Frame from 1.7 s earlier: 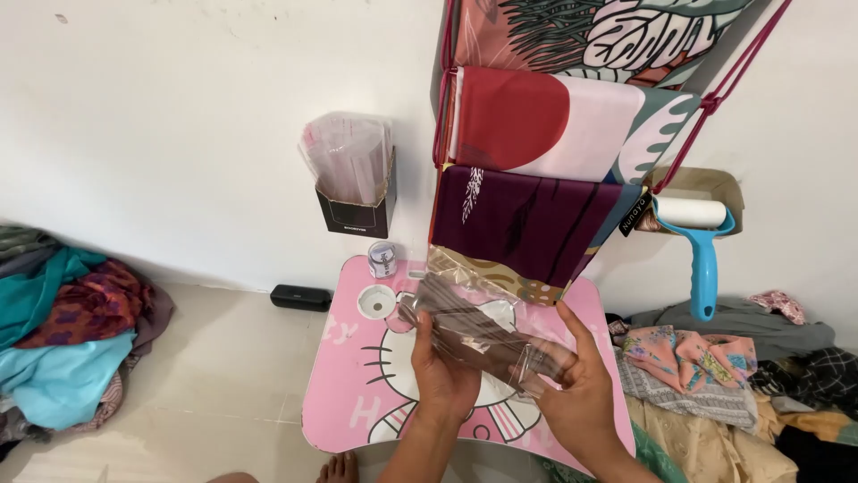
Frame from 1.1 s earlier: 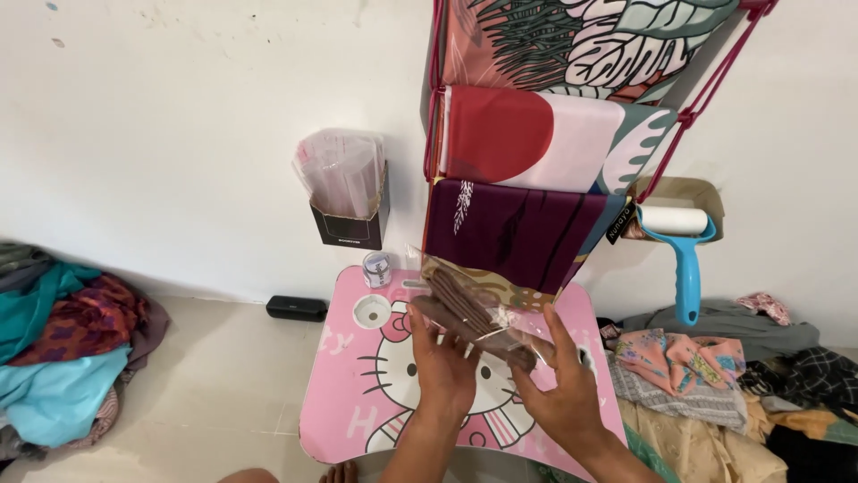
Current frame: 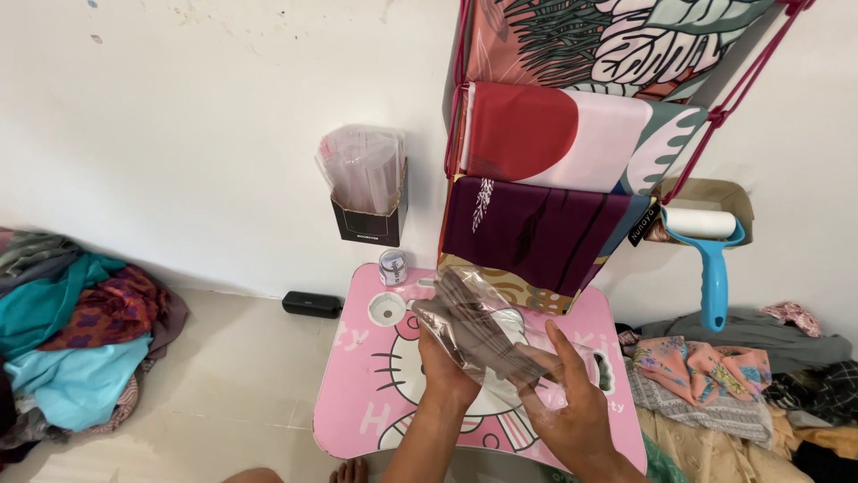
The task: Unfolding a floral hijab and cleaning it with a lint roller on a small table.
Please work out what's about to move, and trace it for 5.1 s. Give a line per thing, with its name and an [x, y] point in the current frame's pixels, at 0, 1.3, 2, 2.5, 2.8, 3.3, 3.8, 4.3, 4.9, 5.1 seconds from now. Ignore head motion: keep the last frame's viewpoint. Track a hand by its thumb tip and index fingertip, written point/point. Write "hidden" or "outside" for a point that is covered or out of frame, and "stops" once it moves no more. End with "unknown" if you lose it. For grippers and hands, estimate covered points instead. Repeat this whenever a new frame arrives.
brown hijab in clear plastic bag: [477, 329] [474, 332] [480, 342] [477, 341] [472, 343] [476, 348] [477, 349] [484, 349] [493, 347] [494, 344]
left hand: [397, 312]/[459, 290] [408, 314]/[454, 297] [410, 315]/[452, 302] [414, 317]/[450, 306] [411, 314]/[445, 304] [414, 313]/[444, 305] [416, 313]/[446, 308] [424, 322]/[460, 318] [432, 313]/[475, 307] [432, 310]/[477, 303]
right hand: [519, 393]/[551, 324] [502, 420]/[523, 341] [539, 401]/[553, 331] [541, 399]/[546, 338] [516, 419]/[547, 430] [506, 419]/[515, 400] [521, 419]/[515, 405] [509, 411]/[493, 362] [516, 401]/[505, 357] [509, 410]/[488, 364]

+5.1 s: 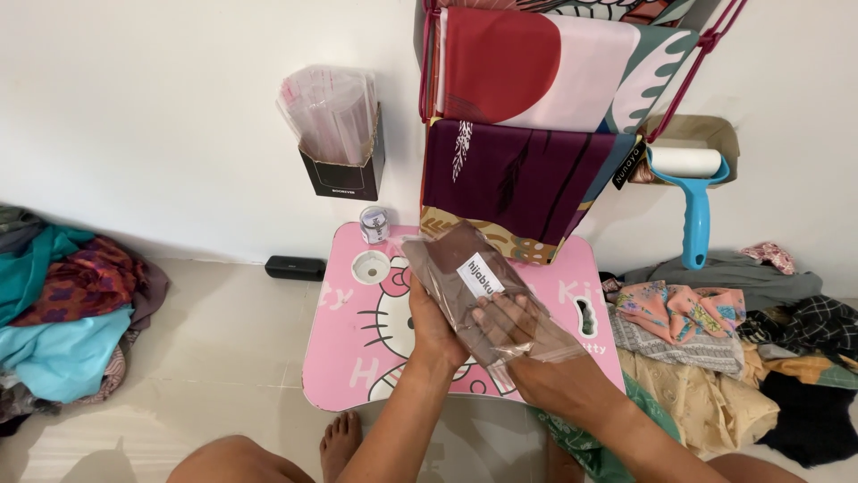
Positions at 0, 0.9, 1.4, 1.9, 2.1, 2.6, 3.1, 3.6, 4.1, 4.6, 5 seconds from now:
brown hijab in clear plastic bag: [480, 293] [471, 286] [469, 281] [457, 265] [471, 262] [527, 269] [535, 286] [525, 306] [495, 268] [475, 291] [472, 284]
left hand: [415, 261]/[463, 252] [400, 261]/[452, 244] [375, 262]/[445, 238] [400, 269]/[421, 250] [414, 272]/[437, 253] [411, 282]/[470, 272] [460, 286]/[490, 287] [512, 304]/[493, 259] [483, 269]/[470, 249] [463, 286]/[456, 271] [452, 288]/[448, 257]
right hand: [497, 355]/[474, 312] [492, 367]/[471, 318] [528, 366]/[486, 303] [574, 338]/[560, 325] [506, 385]/[506, 310] [586, 275]/[579, 273] [603, 264]/[587, 260] [562, 270]/[551, 267] [535, 262]/[529, 247] [513, 282]/[511, 270] [506, 282]/[509, 270]

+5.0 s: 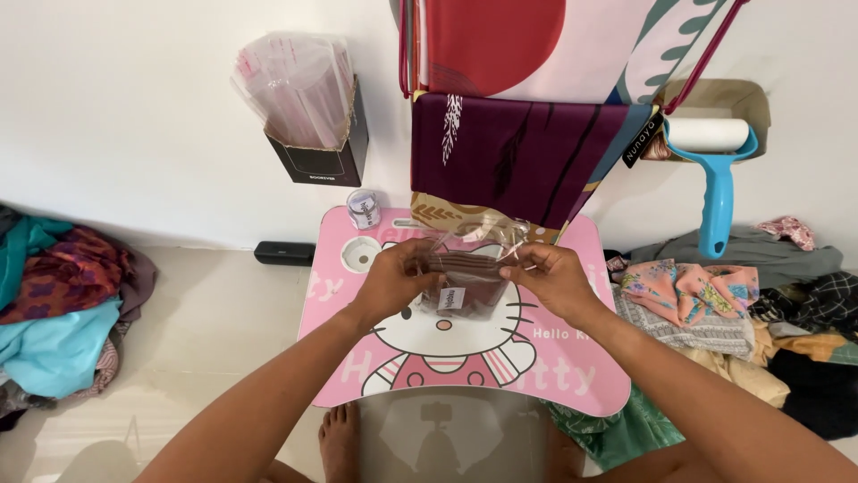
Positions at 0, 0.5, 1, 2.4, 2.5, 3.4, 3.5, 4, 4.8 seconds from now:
brown hijab in clear plastic bag: [466, 276] [469, 266] [469, 317] [470, 320] [469, 319] [472, 319] [471, 318] [470, 320] [468, 325]
left hand: [444, 281]/[439, 248] [442, 263]/[436, 245] [425, 379]/[431, 367] [436, 376]/[432, 375] [436, 377]/[432, 375] [431, 368]/[430, 350] [431, 368]/[427, 349] [429, 368]/[439, 365] [439, 387]/[439, 367]
right hand: [503, 273]/[506, 259] [516, 257]/[517, 247] [505, 374]/[503, 373] [506, 373]/[508, 377] [507, 372]/[508, 379] [517, 364]/[517, 356] [518, 362]/[521, 353] [520, 365]/[510, 363] [502, 385]/[498, 370]

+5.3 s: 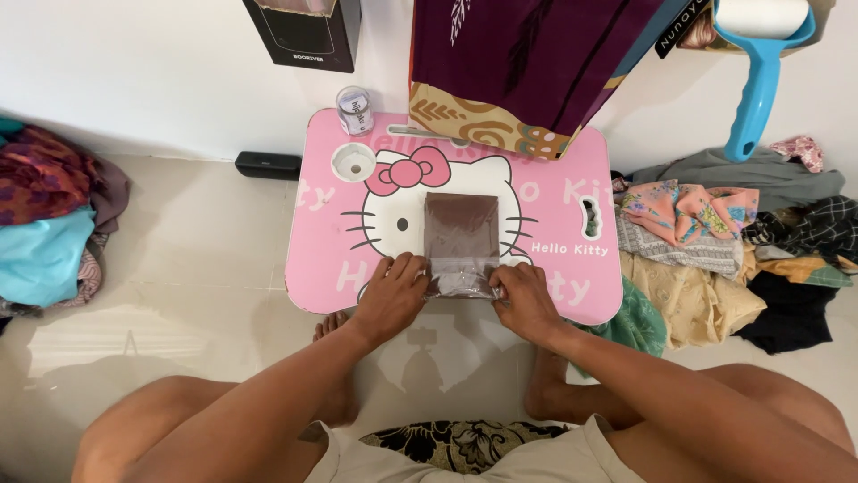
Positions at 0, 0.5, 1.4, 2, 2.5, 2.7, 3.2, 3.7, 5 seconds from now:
brown hijab in clear plastic bag: [463, 246] [470, 238] [469, 248] [463, 257] [456, 245] [456, 236] [449, 229] stops
left hand: [424, 294]/[421, 282] [434, 280]/[426, 274] [444, 213]/[425, 199] [439, 212]/[423, 199] [440, 214]/[424, 197] [446, 236]/[436, 205] [457, 248]/[450, 203] stops
right hand: [496, 304]/[494, 286] [511, 284]/[510, 270] [500, 205]/[505, 201] [499, 218]/[513, 208] [474, 240]/[478, 214] [479, 234]/[492, 215] [456, 225]/[455, 190] [452, 229]/[453, 200] [448, 232]/[449, 199]

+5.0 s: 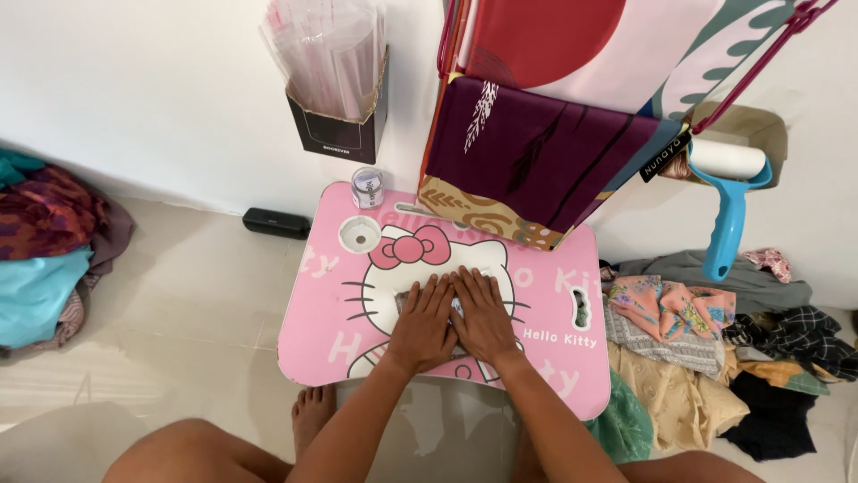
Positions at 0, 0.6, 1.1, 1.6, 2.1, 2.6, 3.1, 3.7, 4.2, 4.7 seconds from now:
brown hijab in clear plastic bag: [450, 305] [450, 302] [451, 302] [452, 305] [452, 302] [454, 306] [453, 317] [456, 317] [461, 322] [475, 310]
left hand: [453, 327]/[452, 286] [454, 328]/[453, 287] [454, 326]/[453, 286] [457, 336]/[452, 287] [457, 332]/[450, 286] [458, 331]/[450, 284] [460, 357]/[440, 290] [460, 357]/[440, 291] [461, 349]/[440, 291] [469, 333]/[439, 271]
right hand: [449, 308]/[451, 277] [450, 307]/[453, 277] [449, 307]/[453, 277] [447, 310]/[450, 274] [446, 310]/[450, 274] [447, 309]/[453, 271] [433, 327]/[443, 277] [434, 325]/[444, 275] [484, 292]/[498, 287] [486, 287]/[501, 255]

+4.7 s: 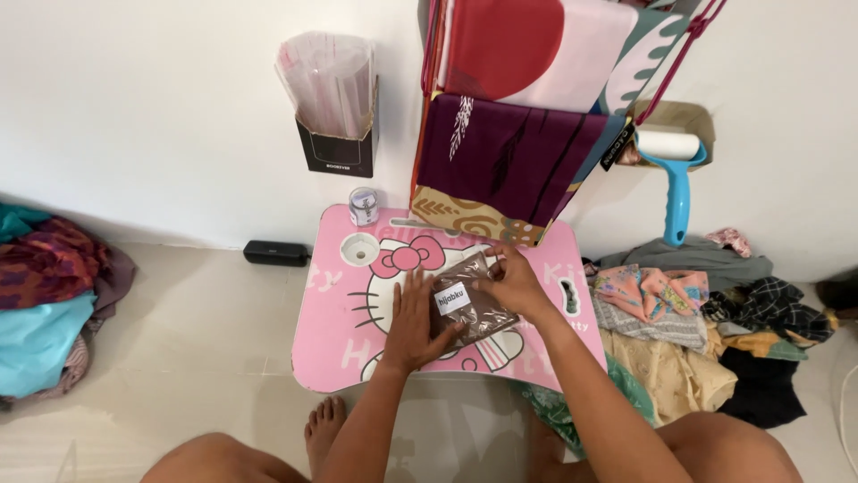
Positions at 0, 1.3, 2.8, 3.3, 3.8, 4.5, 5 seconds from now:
brown hijab in clear plastic bag: [468, 299] [545, 301] outside outside outside hidden hidden
peach floral hijab: [652, 291] [652, 291] [652, 291] [652, 291] [652, 291] [741, 282] [748, 420]
left hand: [465, 328]/[433, 275] [506, 293]/[498, 285] unknown
right hand: [477, 285]/[487, 257] [553, 305]/[544, 287] outside outside [647, 346]/[644, 333] outside outside

